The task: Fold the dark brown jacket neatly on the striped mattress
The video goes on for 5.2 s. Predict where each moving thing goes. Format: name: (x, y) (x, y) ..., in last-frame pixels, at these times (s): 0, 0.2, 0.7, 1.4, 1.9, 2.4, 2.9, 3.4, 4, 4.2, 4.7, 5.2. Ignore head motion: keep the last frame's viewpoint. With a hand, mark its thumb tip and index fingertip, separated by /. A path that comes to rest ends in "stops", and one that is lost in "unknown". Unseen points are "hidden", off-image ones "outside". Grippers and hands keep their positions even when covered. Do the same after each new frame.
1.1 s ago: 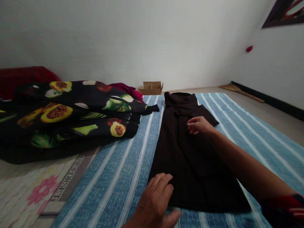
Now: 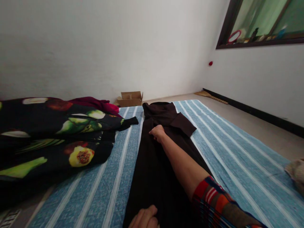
dark brown jacket: (162, 158) (168, 161) (167, 160) (174, 165) (174, 165) (174, 165) (174, 165) (167, 154) (168, 155) (169, 160) (170, 166) (167, 156)
right hand: (148, 132)/(152, 131) (152, 131)/(156, 130) (155, 138)/(159, 137) (183, 146)/(183, 146) (215, 157)/(213, 158) (203, 169)/(201, 169) (164, 144)/(165, 145) (152, 131)/(156, 132) (156, 139)/(159, 140) (158, 147)/(161, 148) (161, 152)/(160, 150) (161, 156)/(161, 158)

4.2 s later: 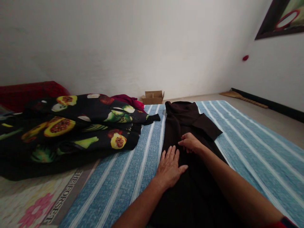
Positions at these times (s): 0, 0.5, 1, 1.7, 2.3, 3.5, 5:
dark brown jacket: (191, 156) (192, 161) (190, 151) (184, 136) (183, 138) (175, 138) (178, 135)
right hand: (178, 143)/(181, 144) (181, 148)/(180, 146) (180, 151)/(180, 153) (182, 114)/(183, 113) (189, 113)/(190, 114) (166, 104)/(167, 104) unknown

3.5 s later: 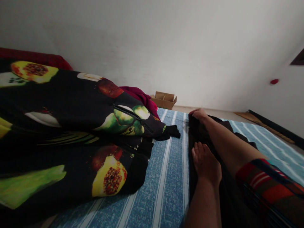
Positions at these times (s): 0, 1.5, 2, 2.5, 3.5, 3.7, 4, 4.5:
dark brown jacket: (222, 187) (218, 186) (217, 182) (218, 184) (217, 186) (217, 186) (217, 186) (213, 184)
left hand: (209, 156)/(206, 145) (194, 131)/(191, 131) (192, 129)/(190, 128) (194, 129)/(193, 128) (194, 130)/(193, 127) (197, 131)/(201, 127) (195, 132)/(197, 126) (195, 132)/(194, 125)

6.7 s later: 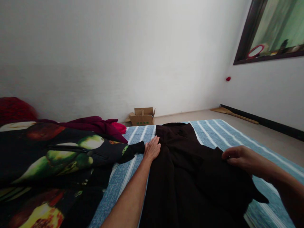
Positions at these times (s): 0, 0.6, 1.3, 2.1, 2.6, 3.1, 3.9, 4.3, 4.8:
dark brown jacket: (183, 189) (183, 186) (182, 186) (183, 188) (184, 190) (184, 189) (184, 190) (183, 189) (185, 196)
left hand: (159, 144)/(159, 138) (160, 145)/(163, 138) (159, 144)/(163, 137) (169, 133)/(166, 129) (170, 132)/(165, 128) unknown
right hand: (227, 162)/(223, 162) (173, 135)/(177, 135) (170, 134)/(175, 132) (178, 136)/(179, 136) (179, 136)/(181, 137) (179, 134)/(182, 136) (184, 136)/(186, 138) (185, 139)/(188, 140) (223, 168)/(226, 167)

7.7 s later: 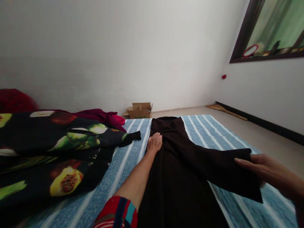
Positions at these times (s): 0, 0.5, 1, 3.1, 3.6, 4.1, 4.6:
right hand: (234, 159)/(247, 173) (242, 176)/(245, 178) (244, 190)/(243, 189) unknown

